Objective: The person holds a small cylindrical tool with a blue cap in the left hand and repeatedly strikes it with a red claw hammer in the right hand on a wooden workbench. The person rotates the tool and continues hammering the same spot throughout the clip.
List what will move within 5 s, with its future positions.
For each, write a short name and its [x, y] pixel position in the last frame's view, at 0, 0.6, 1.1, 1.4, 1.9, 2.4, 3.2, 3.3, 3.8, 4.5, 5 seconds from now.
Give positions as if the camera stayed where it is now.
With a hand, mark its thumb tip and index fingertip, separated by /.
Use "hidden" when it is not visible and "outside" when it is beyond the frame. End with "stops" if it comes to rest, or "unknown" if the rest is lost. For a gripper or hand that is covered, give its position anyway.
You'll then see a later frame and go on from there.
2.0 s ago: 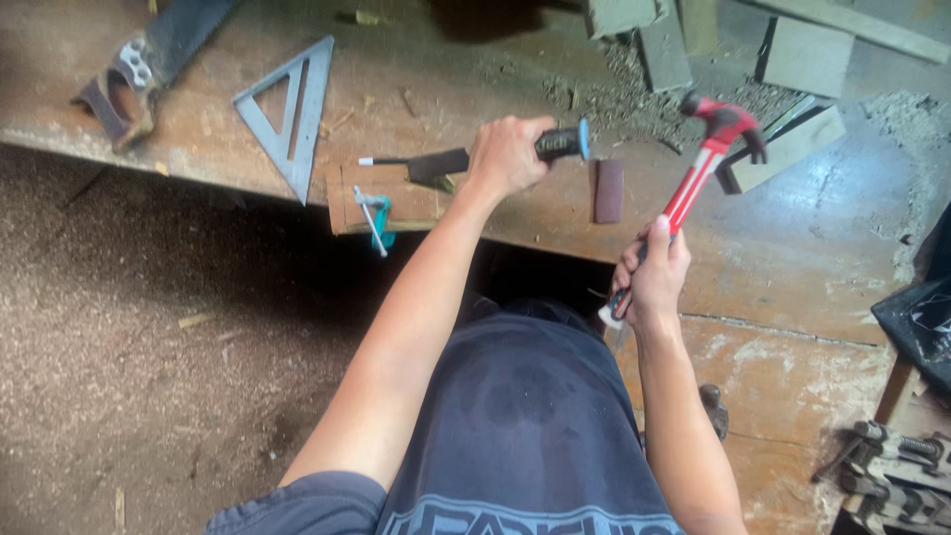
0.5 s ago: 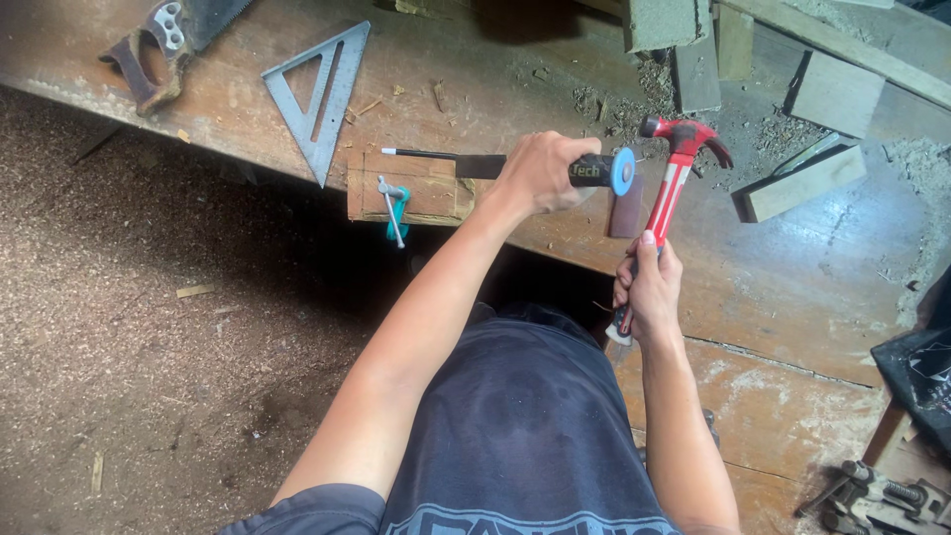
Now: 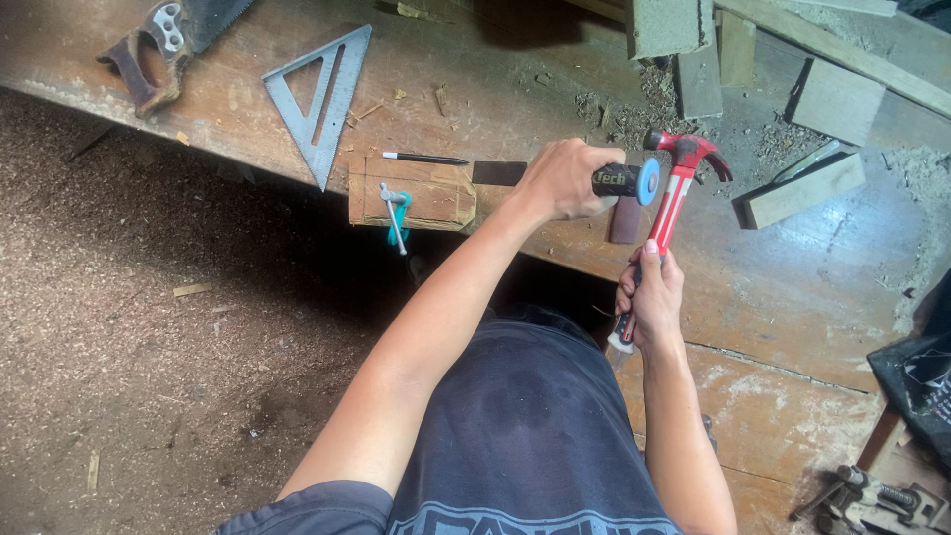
red claw hammer: [669, 211] [670, 211] [669, 208] [683, 209] [690, 212] [670, 219] [700, 210] [679, 212] [709, 207] [713, 199] [701, 217]
chisel with black handle and blue cap: [591, 178] [592, 171] [586, 167] [586, 162] [582, 152] [577, 165] [578, 157] [580, 161] [595, 168] [589, 166] [586, 162]
left hand: [610, 189]/[605, 184] [607, 181]/[608, 169] [601, 176]/[600, 171] [594, 170]/[598, 165] [586, 155]/[592, 149] [577, 172]/[590, 161] [587, 163]/[595, 154] [585, 170]/[595, 157] [603, 176]/[617, 160] [590, 173]/[603, 161] [590, 171]/[603, 157]
right hand: [652, 243]/[633, 260] [655, 244]/[636, 261] [654, 243]/[635, 261] [665, 244]/[645, 260] [671, 246]/[649, 262] [655, 250]/[643, 267] [667, 245]/[652, 261] [657, 247]/[648, 264] [682, 244]/[662, 258] [688, 237]/[667, 251] [670, 256]/[653, 271]

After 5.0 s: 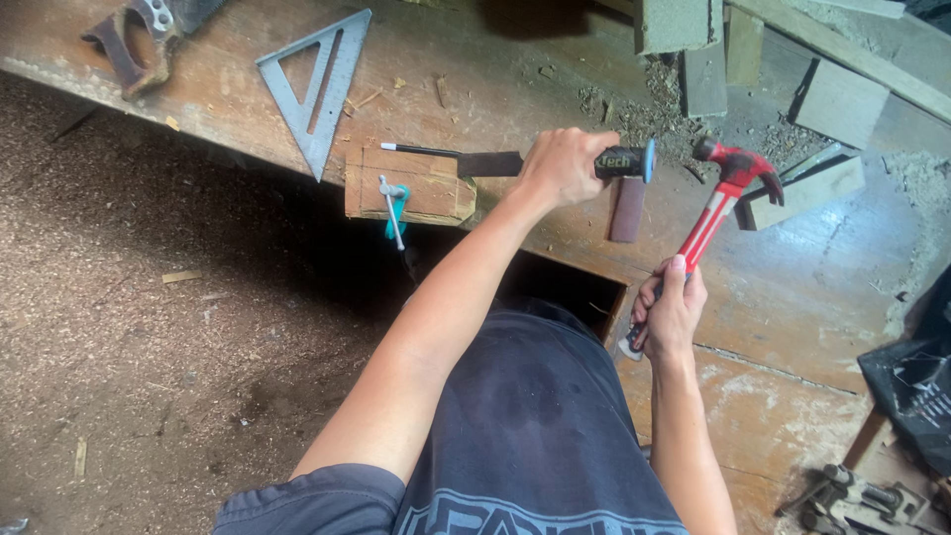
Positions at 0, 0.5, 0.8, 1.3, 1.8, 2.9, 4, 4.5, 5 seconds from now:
red claw hammer: [709, 221] [708, 219] [716, 218] [688, 226] [682, 228] [696, 229] [667, 235] [685, 229] [696, 228]
chisel with black handle and blue cap: [594, 162] [590, 164] [594, 165] [596, 164] [587, 168] [591, 180] [575, 171] [569, 169] [594, 175]
left hand: [598, 172]/[612, 157] [596, 172]/[608, 161] [599, 174]/[612, 160] [591, 178]/[609, 157] [586, 184]/[605, 163] [596, 191]/[605, 175] [574, 182]/[596, 153] [578, 176]/[591, 152] [592, 185]/[613, 166]
right hand: [676, 259]/[658, 274] [680, 259]/[666, 273] [683, 256]/[668, 269] [669, 261]/[655, 277] [658, 266]/[647, 282] [672, 266]/[656, 279] [653, 268]/[641, 282] [666, 261]/[648, 276] [675, 264]/[655, 278]

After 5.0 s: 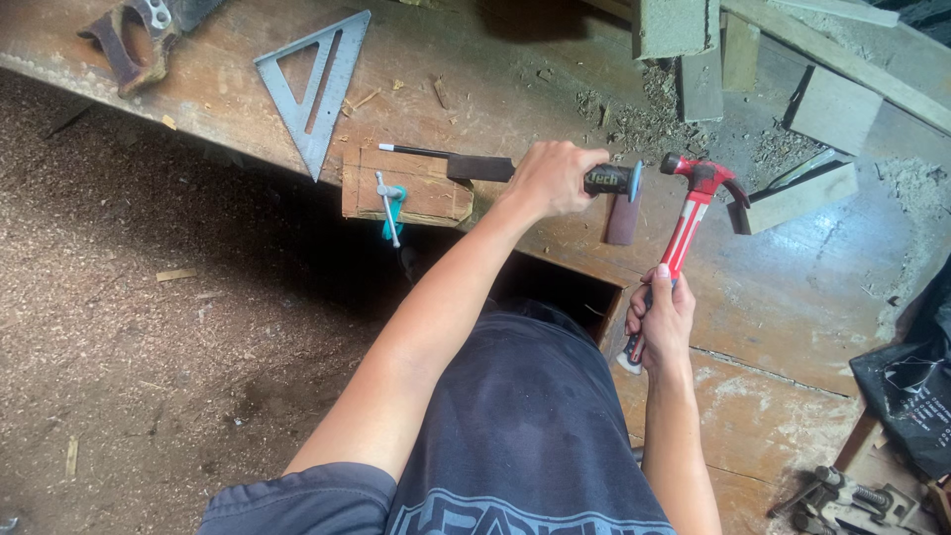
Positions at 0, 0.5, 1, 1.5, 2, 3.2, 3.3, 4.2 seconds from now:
red claw hammer: [685, 230] [672, 231] [663, 226] [657, 225] [677, 220] [611, 206] [592, 230] [579, 229]
chisel with black handle and blue cap: [584, 178] [579, 174] [564, 175] [558, 171] [546, 173] [368, 75] [382, 86] [405, 77]
left hand: [582, 188]/[603, 169] [578, 186]/[599, 165] [566, 183]/[583, 165] [562, 181]/[571, 170] [564, 176]/[565, 167] [388, 72]/[377, 64] [401, 65]/[396, 53] [395, 92]/[416, 36]
right hand: [665, 266]/[646, 280] [651, 268]/[639, 282] [650, 261]/[638, 276] [642, 261]/[634, 277] [653, 255]/[638, 269] [588, 247]/[573, 260] [572, 253]/[557, 266] [552, 258]/[538, 269]

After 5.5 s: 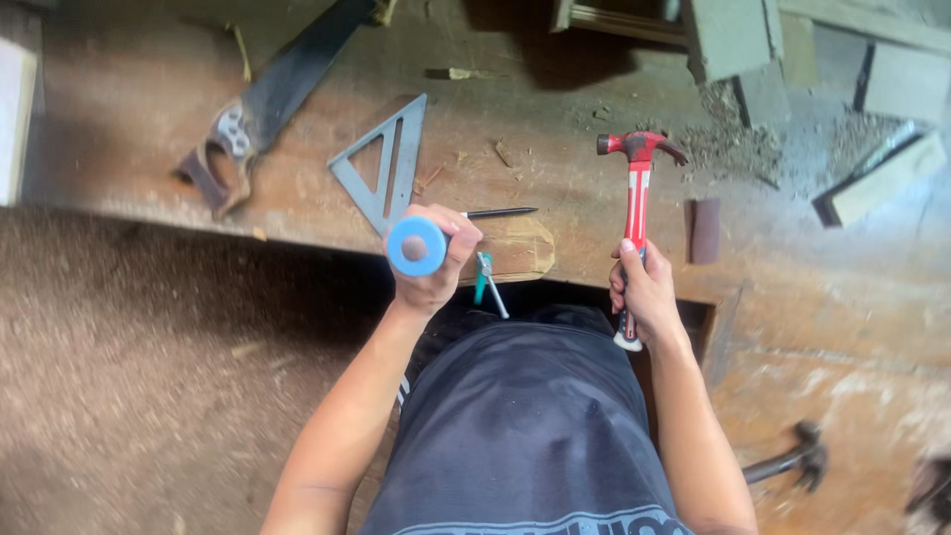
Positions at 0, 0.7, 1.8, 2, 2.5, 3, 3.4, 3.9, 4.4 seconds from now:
red claw hammer: [637, 204] [603, 179] [608, 181] [604, 181] [601, 185] [603, 183] [599, 180] [622, 190] [753, 306]
chisel with black handle and blue cap: [421, 245] [486, 304] [507, 322] [511, 323] [513, 320] [516, 320] [529, 320] [517, 309] [504, 275]
left hand: [470, 230]/[447, 227] [512, 271]/[503, 285] [529, 295]/[521, 306] [531, 295]/[523, 306] [535, 292]/[527, 303] [536, 291]/[528, 302] [550, 289]/[542, 300] [544, 287]/[533, 296] [533, 247]/[519, 260]
right hand: [622, 241]/[613, 256] [611, 220]/[611, 236] [618, 218]/[620, 235] [614, 220]/[617, 235] [614, 220]/[616, 236] [614, 218]/[617, 235] [609, 217]/[613, 233] [629, 229]/[629, 246] [718, 356]/[720, 346]

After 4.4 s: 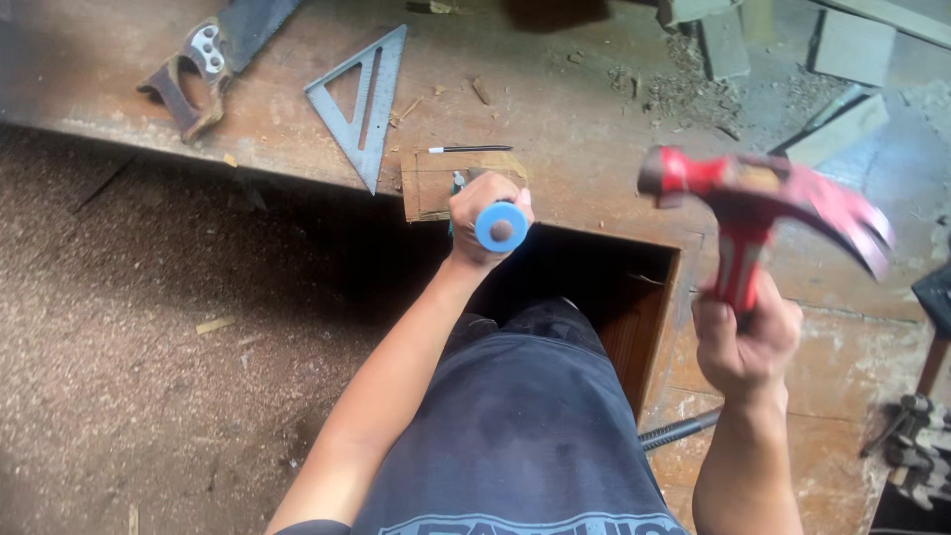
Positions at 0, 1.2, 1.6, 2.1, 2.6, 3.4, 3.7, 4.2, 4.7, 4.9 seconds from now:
red claw hammer: [741, 250] [655, 235] [653, 234] [650, 228] [651, 227] [627, 215] [622, 210] stops
chisel with black handle and blue cap: [496, 221] [528, 223] [518, 210] [450, 125] [422, 116] [433, 122] stops
left hand: [527, 194]/[512, 205] [556, 195]/[538, 206] [543, 182]/[525, 197] [485, 106]/[481, 133] [451, 90]/[454, 109] [470, 100]/[466, 134] stops
right hand: [706, 298]/[706, 292] [634, 283]/[629, 285] [636, 283]/[630, 286] [632, 274]/[625, 278] [632, 271]/[626, 278] [615, 262]/[611, 269] stops

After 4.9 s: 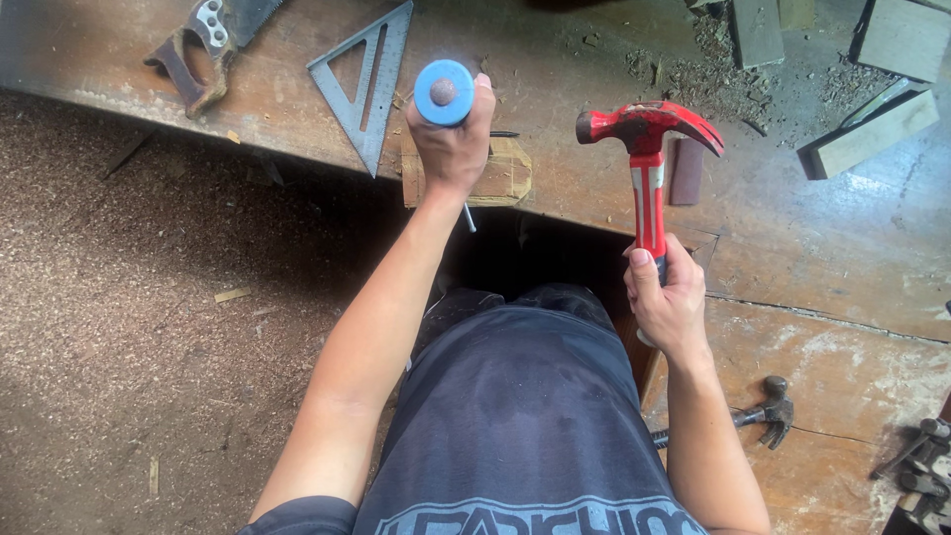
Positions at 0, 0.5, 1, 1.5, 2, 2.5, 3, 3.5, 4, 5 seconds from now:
red claw hammer: [648, 196] [649, 194] [648, 193] [650, 190] [646, 190] [643, 188] [691, 172] [630, 174] [566, 201] [616, 160]
chisel with black handle and blue cap: [446, 101] [448, 99] [452, 101] [470, 104] [488, 106] [494, 114] [484, 135] [478, 158] [479, 159] [482, 135]
left hand: [483, 81]/[480, 109] [484, 79]/[481, 112] [486, 81]/[483, 115] [502, 88]/[499, 113] [519, 87]/[512, 102] [528, 98]/[516, 107] [514, 121]/[494, 127] [505, 141]/[487, 148] [518, 136]/[498, 134] [517, 139]/[501, 147]
right hand: [634, 247]/[630, 256] [636, 246]/[632, 255] [636, 246]/[631, 255] [635, 243]/[632, 253] [633, 242]/[631, 252] [630, 240]/[628, 250] [675, 244]/[673, 238] [629, 258]/[643, 244] [595, 269]/[616, 258] [594, 262]/[590, 206]

